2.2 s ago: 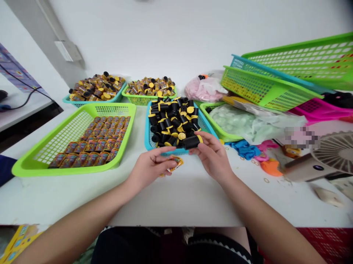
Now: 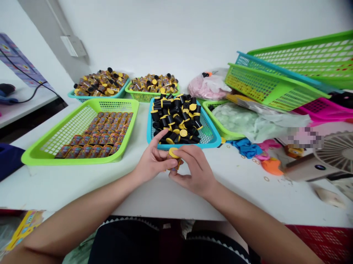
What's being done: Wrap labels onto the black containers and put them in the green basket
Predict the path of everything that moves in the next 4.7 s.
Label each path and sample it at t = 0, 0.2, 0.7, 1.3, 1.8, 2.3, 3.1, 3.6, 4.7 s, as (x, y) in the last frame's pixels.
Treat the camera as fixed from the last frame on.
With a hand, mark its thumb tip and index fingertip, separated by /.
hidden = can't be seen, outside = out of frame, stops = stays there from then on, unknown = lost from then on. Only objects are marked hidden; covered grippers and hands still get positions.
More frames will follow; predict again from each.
black container with yellow lid: (174, 155) (172, 154) (166, 168) (124, 138) hidden hidden hidden hidden hidden
black container with yellow lid: hidden hidden hidden hidden (175, 139) (204, 124) (196, 140) (183, 150) (172, 156)
orange printed label sleeve: (176, 164) (171, 157) (163, 174) (116, 141) hidden hidden hidden hidden hidden
orange printed label sleeve: hidden hidden hidden (158, 165) (158, 165) (160, 164) (174, 166) (176, 161) (172, 164)
left hand: (177, 161)/(164, 130) (181, 160)/(163, 128) (168, 189)/(173, 145) (133, 145)/(132, 136) (122, 127)/(118, 127) (153, 175)/(163, 173) (177, 169)/(178, 167) (172, 161)/(173, 142) (178, 165)/(165, 133)
right hand: (177, 165)/(172, 151) (176, 162)/(170, 153) (167, 183)/(165, 171) (158, 151)/(150, 130) (179, 142)/(169, 137) (202, 132)/(207, 117) (193, 146)/(194, 134) (189, 148)/(183, 142) (172, 175)/(168, 156)

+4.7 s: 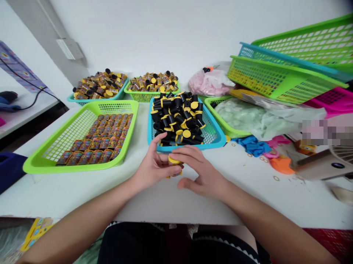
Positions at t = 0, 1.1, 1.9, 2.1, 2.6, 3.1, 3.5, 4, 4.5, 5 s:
black container with yellow lid: (174, 160) (133, 142) hidden hidden hidden hidden hidden hidden hidden hidden
black container with yellow lid: hidden (189, 127) (214, 123) (211, 127) (199, 135) (195, 149) (189, 155) (179, 164) (175, 165) (170, 167)
orange printed label sleeve: (175, 167) (131, 146) hidden hidden hidden hidden hidden hidden hidden hidden
orange printed label sleeve: hidden (161, 171) (161, 171) (168, 170) (164, 170) (177, 159) (175, 160) (172, 166) (175, 171) (168, 173)
left hand: (181, 169)/(166, 135) (142, 148)/(139, 141) (136, 137)/(137, 130) (163, 181)/(175, 183) (164, 173)/(174, 161) (178, 162)/(173, 139) (175, 166)/(164, 133) (183, 173)/(166, 132) (188, 180)/(177, 145) (183, 176)/(172, 148)
right hand: (175, 181)/(170, 160) (184, 134)/(183, 125) (212, 130)/(219, 119) (210, 132)/(214, 123) (202, 144)/(204, 135) (200, 155)/(201, 141) (192, 162)/(191, 149) (183, 167)/(177, 160) (178, 179)/(174, 160) (175, 175)/(169, 167)

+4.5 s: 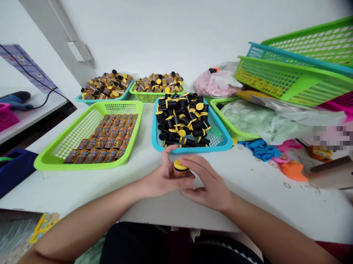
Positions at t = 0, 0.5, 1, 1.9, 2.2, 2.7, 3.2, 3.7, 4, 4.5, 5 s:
black container with yellow lid: (180, 167) (174, 169) (136, 149) hidden hidden hidden hidden hidden hidden hidden hidden
black container with yellow lid: hidden hidden hidden (216, 134) (212, 137) (208, 138) (200, 146) (195, 160) (196, 160) (189, 162) (175, 156)
orange printed label sleeve: (180, 173) (173, 175) (132, 154) hidden hidden hidden hidden hidden hidden hidden hidden
orange printed label sleeve: hidden hidden (166, 173) (166, 173) (173, 173) (175, 177) (181, 166) (183, 167) (182, 165) (176, 166) (173, 162)
left hand: (194, 183)/(183, 146) (188, 179)/(177, 150) (148, 153)/(136, 147) (109, 124)/(109, 120) (164, 183)/(175, 179) (171, 176)/(181, 172) (190, 169)/(185, 169) (183, 167)/(187, 169) (184, 165)/(188, 165) (189, 176)/(183, 140) (185, 167)/(163, 128)
right hand: (183, 181)/(180, 162) (180, 177)/(174, 168) (180, 141)/(177, 134) (211, 133)/(210, 128) (209, 137)/(206, 132) (206, 143)/(205, 130) (203, 152)/(200, 144) (203, 153)/(195, 150) (205, 153)/(196, 149) (190, 166)/(186, 155) (179, 182)/(178, 159)

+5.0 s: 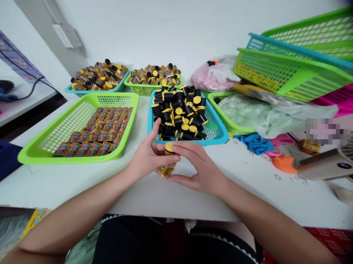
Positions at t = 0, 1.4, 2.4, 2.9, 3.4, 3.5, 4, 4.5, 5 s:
black container with yellow lid: (169, 149) (170, 156) (86, 118) hidden hidden hidden hidden hidden hidden
black container with yellow lid: hidden hidden hidden (202, 123) (204, 124) (206, 122) (195, 143) (187, 151) (185, 152)
orange printed label sleeve: (168, 154) (167, 163) hidden hidden hidden hidden hidden hidden hidden
orange printed label sleeve: hidden hidden (167, 166) (168, 167) (166, 166) (165, 165) (179, 154) (171, 158) (170, 157)
left hand: (179, 159)/(158, 121) (177, 163)/(151, 124) (97, 124)/(91, 124) (156, 175)/(166, 171) unknown
right hand: (174, 175)/(172, 150) (171, 165)/(166, 160) (181, 129)/(184, 125) (199, 124)/(206, 121) (205, 129)/(208, 119) (205, 130)/(207, 119) (202, 139)/(196, 135) (190, 154)/(190, 144) (185, 156)/(188, 148)

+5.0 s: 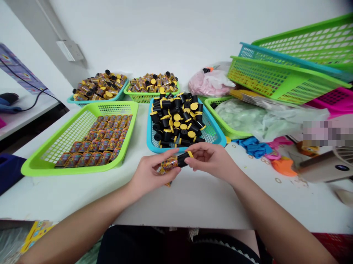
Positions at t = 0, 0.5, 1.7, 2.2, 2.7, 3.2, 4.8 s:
black container with yellow lid: (184, 159) (177, 164) (172, 161) (171, 164) (163, 162) (78, 127) hidden
black container with yellow lid: hidden hidden hidden hidden hidden (193, 130) (201, 133)
left hand: (178, 169)/(179, 150) (175, 171)/(174, 138) (183, 168)/(148, 132) (182, 170)/(148, 133) (171, 169)/(171, 148) (89, 125)/(81, 125) (162, 179)/(174, 172)
right hand: (184, 164)/(187, 156) (180, 172)/(174, 160) (176, 172)/(171, 160) (174, 174)/(172, 165) (171, 173)/(170, 152) (190, 135)/(193, 129) (202, 139)/(203, 128)

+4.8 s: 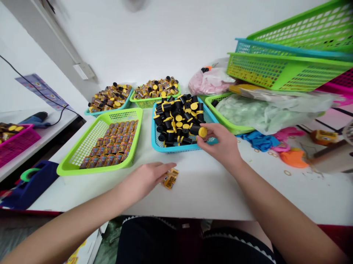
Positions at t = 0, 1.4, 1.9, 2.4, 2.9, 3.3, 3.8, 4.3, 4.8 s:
black container with yellow lid: (199, 131) (188, 149) (187, 152) (187, 155) (186, 151) (182, 159) (183, 161) (173, 154) (171, 158)
orange printed label sleeve: (172, 175) (178, 155) (178, 156) (181, 157) (181, 158) (177, 165) (177, 167) (173, 158) (173, 162)
left hand: (166, 174)/(177, 168) (174, 156)/(170, 134) (171, 155)/(167, 132) (171, 156)/(169, 133) (175, 163)/(177, 140) (182, 169)/(170, 135) (183, 172)/(170, 136) (181, 157)/(152, 132) (182, 161)/(154, 133)
right hand: (200, 137)/(200, 126) (192, 154)/(189, 143) (193, 156)/(188, 145) (192, 158)/(187, 147) (190, 156)/(184, 145) (186, 166)/(178, 153) (184, 169)/(181, 159) (176, 167)/(173, 149) (175, 168)/(169, 155)

